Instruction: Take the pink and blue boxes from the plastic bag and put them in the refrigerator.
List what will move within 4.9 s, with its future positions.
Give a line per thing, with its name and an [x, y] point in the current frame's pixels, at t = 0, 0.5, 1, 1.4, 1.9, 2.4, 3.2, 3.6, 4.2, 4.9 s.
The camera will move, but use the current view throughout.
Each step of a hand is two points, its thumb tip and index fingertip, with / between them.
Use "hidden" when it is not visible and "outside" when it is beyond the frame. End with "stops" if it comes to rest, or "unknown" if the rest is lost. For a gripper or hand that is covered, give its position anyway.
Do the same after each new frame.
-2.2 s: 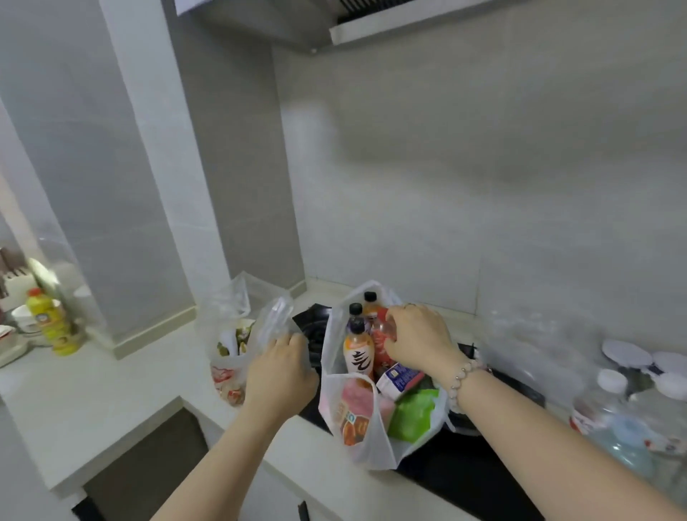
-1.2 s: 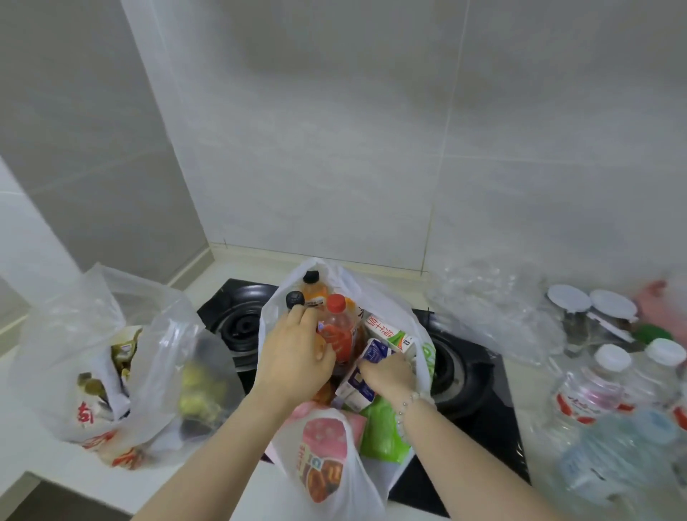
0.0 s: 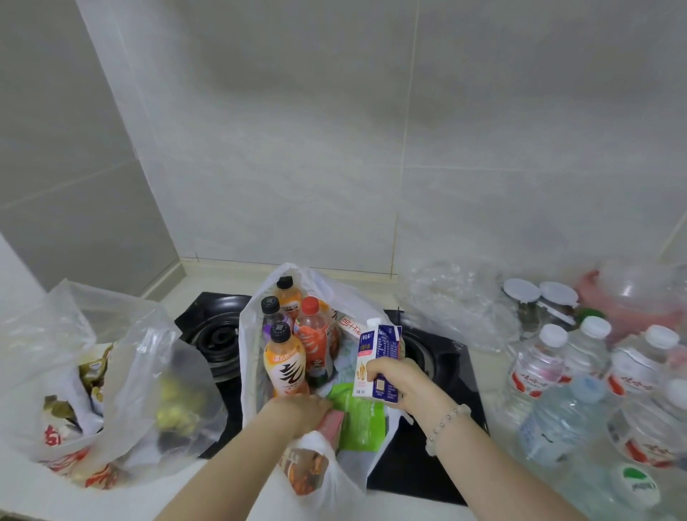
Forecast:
pink food box: [308, 447] [310, 450] [345, 370] [242, 283] outside hidden hidden hidden hidden hidden
blue and white carton: [379, 362] [385, 359] [398, 317] [346, 259] [22, 299] hidden hidden hidden hidden hidden
right hand: [365, 383]/[366, 369] [381, 375]/[377, 365] [375, 317]/[388, 310] [323, 267]/[350, 249] [55, 317]/[7, 260] unknown

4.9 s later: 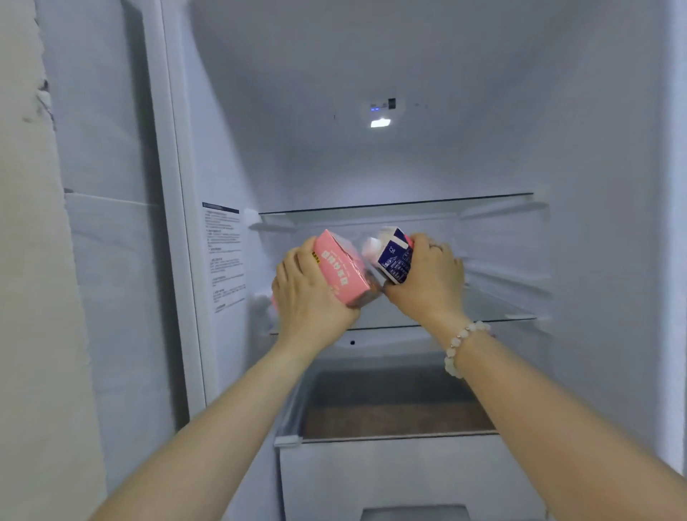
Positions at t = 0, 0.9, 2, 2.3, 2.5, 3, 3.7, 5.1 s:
pink food box: [336, 272] [400, 276] [426, 268] [440, 259] [442, 255] [447, 265] stops
blue and white carton: [394, 259] [458, 268] [465, 274] [466, 273] [466, 272] [458, 274] [407, 269] [411, 267]
left hand: [362, 301]/[312, 238] [422, 265]/[382, 266] [428, 277]/[400, 235] [443, 267]/[429, 244] [448, 256]/[434, 244] [484, 242]/[443, 249] [423, 253]/[392, 249] [400, 276]/[385, 265]
right hand: [385, 280]/[406, 244] [439, 266]/[476, 247] [468, 278]/[505, 258] [453, 277]/[502, 249] [455, 277]/[503, 244] [443, 278]/[478, 263] [471, 283]/[481, 274] [471, 290]/[477, 289]

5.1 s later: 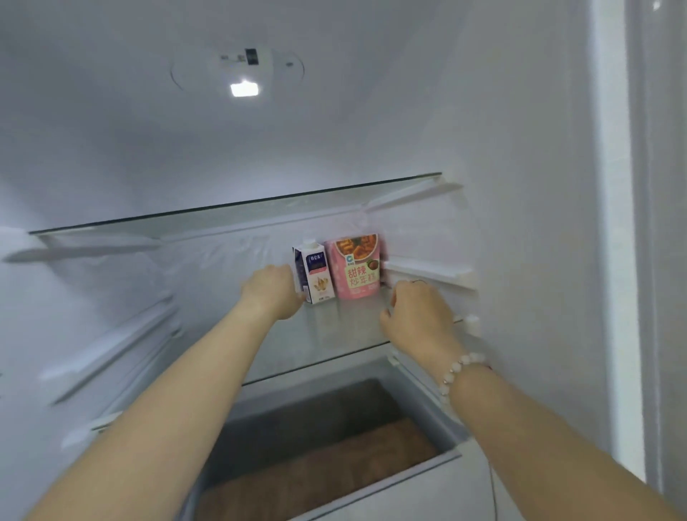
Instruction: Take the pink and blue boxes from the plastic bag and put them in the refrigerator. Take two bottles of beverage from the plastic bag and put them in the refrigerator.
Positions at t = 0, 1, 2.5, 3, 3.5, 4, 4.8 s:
left hand: [304, 289]/[284, 276] outside unknown
right hand: [388, 297]/[394, 294] outside unknown

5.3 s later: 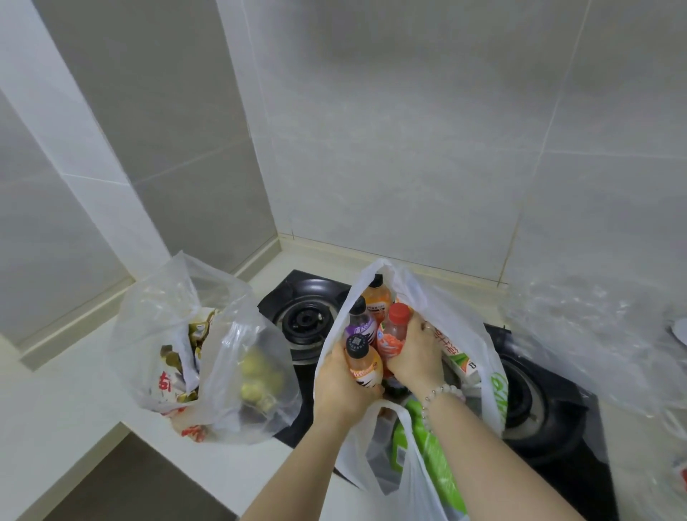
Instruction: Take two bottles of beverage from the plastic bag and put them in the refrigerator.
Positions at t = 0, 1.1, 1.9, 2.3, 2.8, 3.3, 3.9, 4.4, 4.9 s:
orange drink bottle with black cap: [364, 364] [317, 259] [7, 355] hidden hidden hidden hidden hidden hidden
red drink bottle with red cap: [393, 338] [398, 244] [123, 273] hidden hidden hidden hidden hidden hidden
left hand: [388, 380]/[364, 340] [345, 246]/[307, 204] [56, 323]/outside unknown
right hand: [378, 347]/[408, 311] [365, 244]/[391, 183] [42, 290]/[54, 208] unknown

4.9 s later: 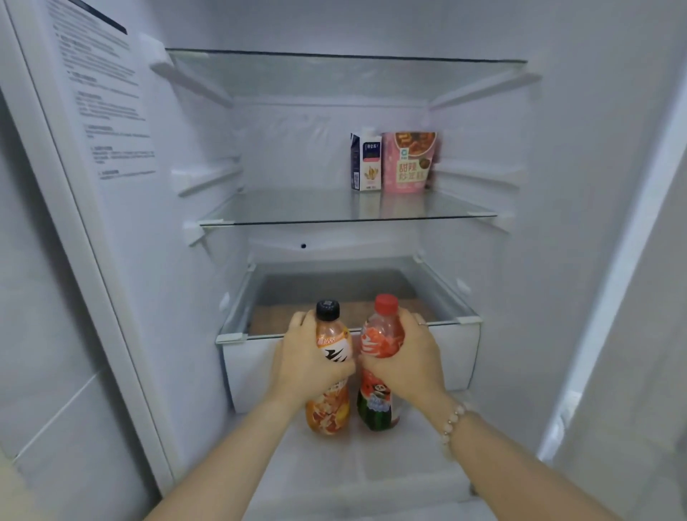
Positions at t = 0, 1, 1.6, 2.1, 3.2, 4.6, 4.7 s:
red drink bottle with red cap: [381, 364] [380, 369] [446, 290] [421, 295] [432, 265] [426, 259] [427, 258]
left hand: [354, 358]/[330, 328] [347, 339]/[287, 305] [537, 293]/[477, 274] [436, 303]/[411, 265] [451, 274]/[415, 266] [360, 363]/[344, 321] [360, 366]/[347, 326]
right hand: [357, 353]/[380, 309] [356, 368]/[389, 335] [414, 308]/[441, 264] [409, 321]/[413, 283] [427, 319]/[442, 268] [409, 296]/[423, 274] [411, 297]/[423, 275]

